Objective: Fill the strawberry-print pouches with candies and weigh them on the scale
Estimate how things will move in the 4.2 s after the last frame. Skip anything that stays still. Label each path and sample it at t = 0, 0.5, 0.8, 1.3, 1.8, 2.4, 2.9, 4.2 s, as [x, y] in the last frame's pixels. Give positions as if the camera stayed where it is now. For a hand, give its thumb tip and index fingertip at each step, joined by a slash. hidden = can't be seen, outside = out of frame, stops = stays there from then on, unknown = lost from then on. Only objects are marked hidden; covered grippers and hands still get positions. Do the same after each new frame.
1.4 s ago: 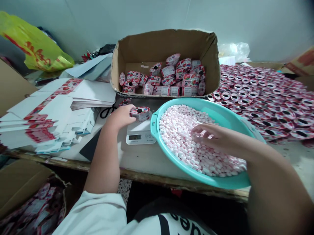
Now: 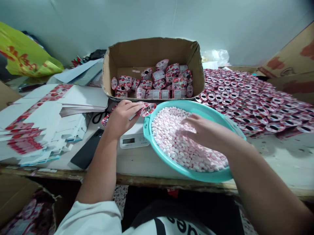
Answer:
strawberry-print pouch: [147, 110] [146, 109] [149, 111] [150, 111] [148, 109] [150, 110] [145, 107] [131, 118]
strawberry-print pouch: [106, 120] [106, 120] [106, 120] [106, 120] [106, 120] [106, 120] [106, 120] [112, 116]
left hand: [140, 113]/[145, 106] [142, 114]/[147, 104] [145, 115]/[150, 105] [145, 115]/[151, 105] [144, 114]/[150, 103] [144, 115]/[152, 104] [140, 112]/[141, 101] [118, 119]/[111, 115]
right hand: [181, 129]/[181, 126] [163, 114]/[152, 111] [162, 119]/[153, 113] [163, 119]/[154, 115] [166, 117]/[154, 109] [166, 115]/[157, 114] [169, 114]/[159, 114] unknown

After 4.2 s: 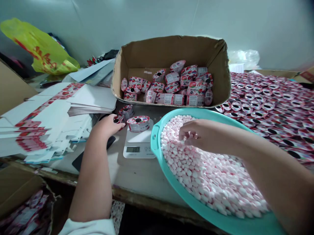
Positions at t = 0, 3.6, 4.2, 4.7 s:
strawberry-print pouch: [118, 120] [134, 108] [143, 127] [143, 127]
left hand: [124, 124]/[118, 119] [129, 111]/[122, 106] [138, 119]/[134, 108] [128, 116]/[129, 111]

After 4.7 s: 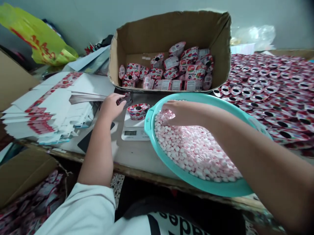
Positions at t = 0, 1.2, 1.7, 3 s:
left hand: [125, 101]/[125, 97] [133, 101]/[133, 101] [127, 95]/[130, 96] [117, 94]/[118, 89]
right hand: [165, 121]/[163, 113] [166, 111]/[165, 111] [153, 103]/[154, 105] [168, 120]/[167, 118]

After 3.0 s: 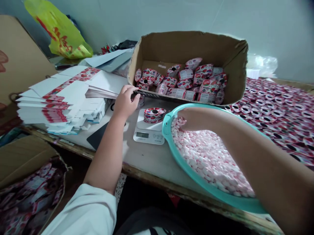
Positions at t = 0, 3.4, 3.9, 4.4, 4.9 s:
strawberry-print pouch: [155, 115] outside outside stops
strawberry-print pouch: [139, 100] hidden hidden [178, 83] [153, 111]
right hand: [184, 127]/[182, 126] outside [240, 99]/[237, 102] [203, 120]/[201, 121] [198, 118]/[198, 118]

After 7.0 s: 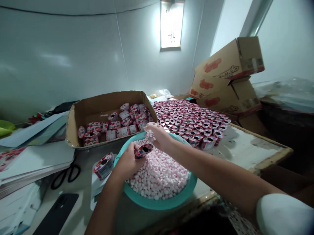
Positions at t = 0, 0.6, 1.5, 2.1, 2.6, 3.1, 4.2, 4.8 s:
strawberry-print pouch: [143, 150] [141, 151] [140, 149] [140, 149] [139, 148] [135, 148] [136, 146] [137, 149]
left hand: [142, 158]/[139, 152] [145, 159]/[144, 151] [143, 156]/[140, 154] [143, 156]/[140, 153] [142, 155]/[139, 150] [140, 154]/[136, 143] [140, 155]/[138, 143] [142, 155]/[140, 145]
right hand: [144, 129]/[149, 128] [143, 124]/[148, 125] [143, 121]/[143, 123] [143, 120]/[143, 126] [147, 132]/[148, 134] [149, 174]/[140, 152] [141, 123]/[146, 125] [138, 121]/[138, 121]

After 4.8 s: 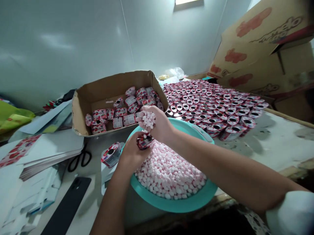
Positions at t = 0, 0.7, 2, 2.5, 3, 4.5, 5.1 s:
strawberry-print pouch: [144, 140] [144, 140] [140, 139] [140, 138] [138, 137] [138, 133] [139, 135]
left hand: [150, 147]/[148, 136] [150, 146]/[147, 135] [148, 143]/[145, 133] [146, 142]/[143, 130] [144, 141]/[142, 130] [132, 143]/[138, 125] [135, 144]/[144, 128]
right hand: [145, 108]/[144, 109] [140, 109]/[137, 113] [141, 136]/[139, 133] [148, 132]/[143, 135] [138, 129]/[148, 136] [151, 128]/[145, 122] [141, 124]/[139, 128]

